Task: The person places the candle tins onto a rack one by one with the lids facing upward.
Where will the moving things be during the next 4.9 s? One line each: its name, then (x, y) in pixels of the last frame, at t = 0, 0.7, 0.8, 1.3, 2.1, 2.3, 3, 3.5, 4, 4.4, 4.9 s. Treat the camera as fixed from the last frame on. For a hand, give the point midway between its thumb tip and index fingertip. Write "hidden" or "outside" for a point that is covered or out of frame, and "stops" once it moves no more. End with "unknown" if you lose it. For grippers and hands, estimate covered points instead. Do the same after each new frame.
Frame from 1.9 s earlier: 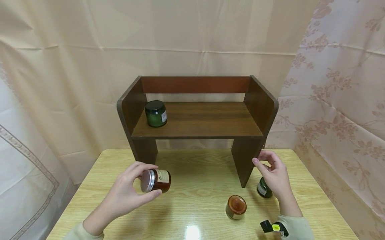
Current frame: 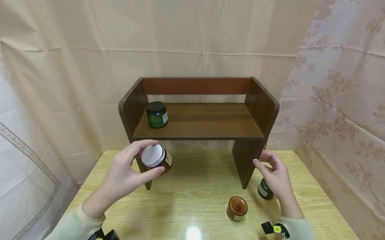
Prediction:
amber candle jar with silver lid: (158, 159) (164, 134) (166, 129) (168, 114) (178, 104) (179, 104) (181, 111) (182, 114) stops
left hand: (160, 157) (168, 132) (169, 127) (171, 111) (183, 100) (184, 100) (187, 108) (188, 111) (188, 111) (189, 110) (181, 100)

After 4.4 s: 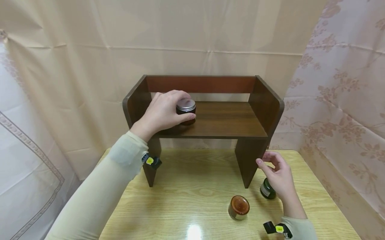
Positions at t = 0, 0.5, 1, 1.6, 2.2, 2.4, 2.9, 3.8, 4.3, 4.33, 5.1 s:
left hand: (193, 108) (185, 99) (174, 106) (146, 125) (130, 143) (134, 147) (141, 155) (144, 158) stops
right hand: (260, 157) (261, 157) (260, 157) (260, 158) (261, 158) (260, 158) (260, 158) (261, 158) (261, 161) (262, 161) (267, 167)

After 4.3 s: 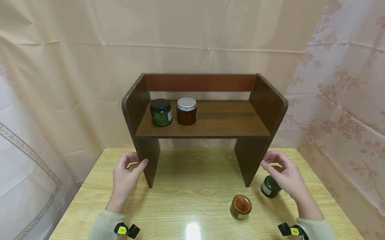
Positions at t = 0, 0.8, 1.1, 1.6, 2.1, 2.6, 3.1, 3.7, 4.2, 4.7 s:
right hand: (263, 160) (269, 166) (270, 172) (271, 181) (270, 182) (270, 185) stops

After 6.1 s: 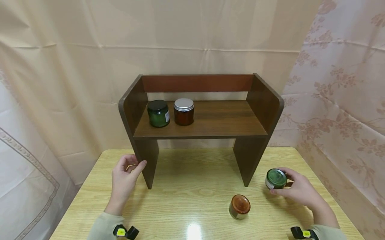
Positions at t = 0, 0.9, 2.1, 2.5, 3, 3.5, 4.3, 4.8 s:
green candle jar with black lid: (276, 180) (274, 178) (267, 181) (266, 181) (262, 179) (262, 177) (261, 176) (259, 176)
right hand: (273, 180) (270, 180) (266, 182) (264, 183) (261, 182) (262, 179) stops

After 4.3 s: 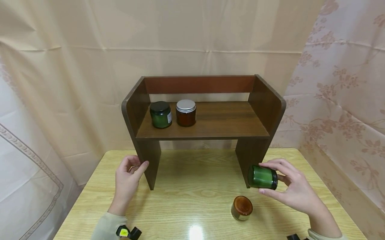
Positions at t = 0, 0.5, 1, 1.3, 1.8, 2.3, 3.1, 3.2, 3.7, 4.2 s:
green candle jar with black lid: (263, 177) (261, 177) (260, 177) (260, 177) (260, 174) (259, 174) (260, 169) (260, 168) (257, 158) (248, 149)
right hand: (262, 179) (262, 178) (261, 177) (261, 177) (261, 173) (260, 172) (260, 167) (260, 166) (255, 157) (247, 146)

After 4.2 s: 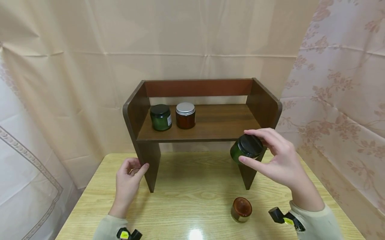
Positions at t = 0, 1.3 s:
green candle jar with black lid: (246, 149) (227, 117)
right hand: (245, 147) (224, 113)

